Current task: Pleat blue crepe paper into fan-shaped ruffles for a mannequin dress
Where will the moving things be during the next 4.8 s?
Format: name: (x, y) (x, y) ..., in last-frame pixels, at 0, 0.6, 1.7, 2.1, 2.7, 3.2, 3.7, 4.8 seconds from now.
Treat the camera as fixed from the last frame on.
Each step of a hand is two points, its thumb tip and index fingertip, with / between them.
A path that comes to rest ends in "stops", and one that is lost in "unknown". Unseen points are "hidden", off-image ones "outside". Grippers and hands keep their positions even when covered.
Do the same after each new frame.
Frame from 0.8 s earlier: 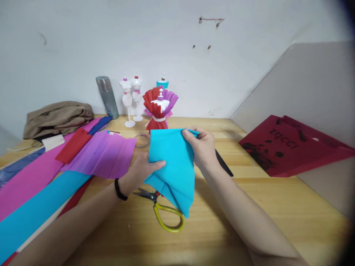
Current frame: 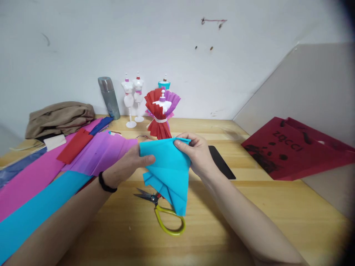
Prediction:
partly pleated blue crepe paper: (167, 169) (162, 163) (164, 170) (166, 169) (166, 160) (166, 166) (166, 159) (162, 162)
left hand: (159, 156)/(167, 147) (147, 137)/(154, 141) (155, 145)/(155, 151) (159, 153)/(162, 146) (159, 154)/(162, 144) (156, 150)/(158, 145) (158, 156)/(161, 150) (153, 150)/(161, 145)
right hand: (173, 142)/(177, 142) (168, 147)/(169, 148) (170, 152)/(170, 153) (174, 143)/(181, 155) (171, 150)/(171, 149) (170, 150)/(171, 151) (175, 143)/(171, 141) (165, 154)/(164, 154)

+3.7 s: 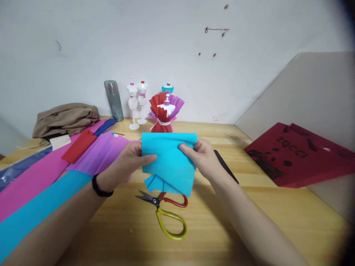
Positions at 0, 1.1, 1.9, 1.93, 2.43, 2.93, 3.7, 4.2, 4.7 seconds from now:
partly pleated blue crepe paper: (170, 161) (165, 164) (161, 161) (161, 161) (157, 163) (156, 162) (156, 165) (157, 168) (153, 169)
left hand: (161, 158)/(164, 152) (156, 151)/(165, 147) (157, 153)/(161, 142) (158, 153)/(162, 142) (159, 159)/(164, 146) (159, 158)/(163, 150) (165, 172)/(172, 160) (164, 166)/(165, 166) unknown
right hand: (178, 145)/(175, 143) (168, 156)/(168, 156) (173, 158)/(171, 139) (174, 158)/(172, 142) (163, 169)/(162, 166) (164, 168)/(164, 174) (166, 165)/(158, 158) (166, 164)/(161, 166) (162, 167)/(159, 172)

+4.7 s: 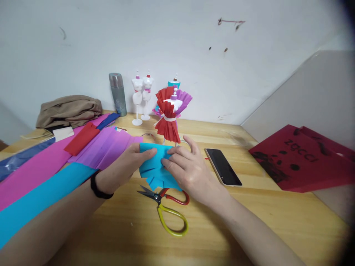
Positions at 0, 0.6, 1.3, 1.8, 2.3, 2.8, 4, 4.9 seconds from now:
partly pleated blue crepe paper: (157, 165) (165, 166) (167, 185) (162, 172) (160, 172) (157, 176) (159, 170) (159, 171)
right hand: (167, 163)/(162, 168) (180, 147)/(181, 152) (169, 166)/(173, 168) (170, 156)/(177, 160) (167, 156)/(171, 159) (164, 161)/(167, 162) (164, 159)/(165, 157) (162, 162)/(165, 162)

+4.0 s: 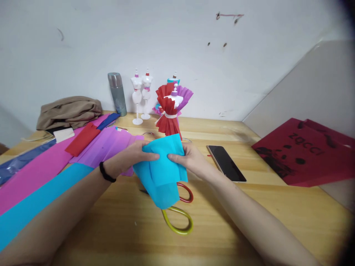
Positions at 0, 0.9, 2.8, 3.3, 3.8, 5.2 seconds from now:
partly pleated blue crepe paper: (161, 168) (161, 169) (155, 176) stops
right hand: (167, 157)/(167, 155) (165, 160)/(167, 160) (166, 160)/(178, 162) (167, 158)/(174, 163) (163, 162)/(171, 169) (161, 160)/(168, 167)

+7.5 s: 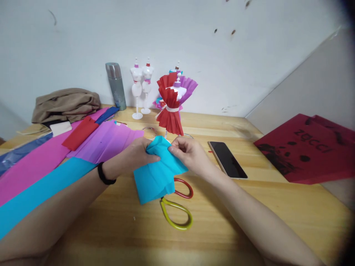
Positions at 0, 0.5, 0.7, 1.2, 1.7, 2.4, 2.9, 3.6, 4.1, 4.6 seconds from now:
right hand: (169, 147)/(176, 154) (165, 152)/(173, 159) (166, 153)/(172, 159) (167, 151)/(170, 159) (172, 145)/(177, 152) (167, 155)/(179, 158) (167, 156)/(178, 158) (168, 157)/(179, 158) (171, 155)/(181, 156) (171, 157)/(178, 157)

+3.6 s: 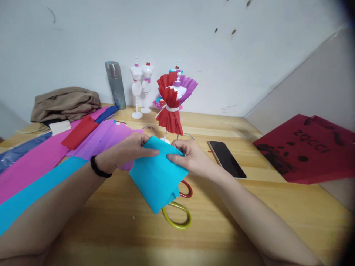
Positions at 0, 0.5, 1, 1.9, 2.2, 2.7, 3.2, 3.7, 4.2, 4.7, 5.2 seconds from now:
partly pleated blue crepe paper: (159, 171) (160, 170) (162, 172) (163, 173) (161, 174) (159, 169) (165, 158) (170, 155) (164, 163) stops
left hand: (161, 154)/(162, 153) (150, 140)/(151, 131) (166, 148)/(166, 140) (168, 158)/(167, 154) (168, 150)/(160, 152) (164, 143)/(155, 152) (156, 130)/(152, 143) (152, 126)/(146, 117) (154, 138)/(152, 145) (155, 135)/(147, 146) (158, 139)/(152, 148)
right hand: (168, 157)/(178, 158) (171, 154)/(180, 155) (170, 156)/(178, 156) (170, 153)/(173, 155) (169, 150)/(170, 152) (168, 148)/(173, 152) (173, 140)/(172, 138) (177, 140)/(175, 136) (167, 151)/(166, 148) (169, 150)/(166, 145) (164, 158)/(161, 147)

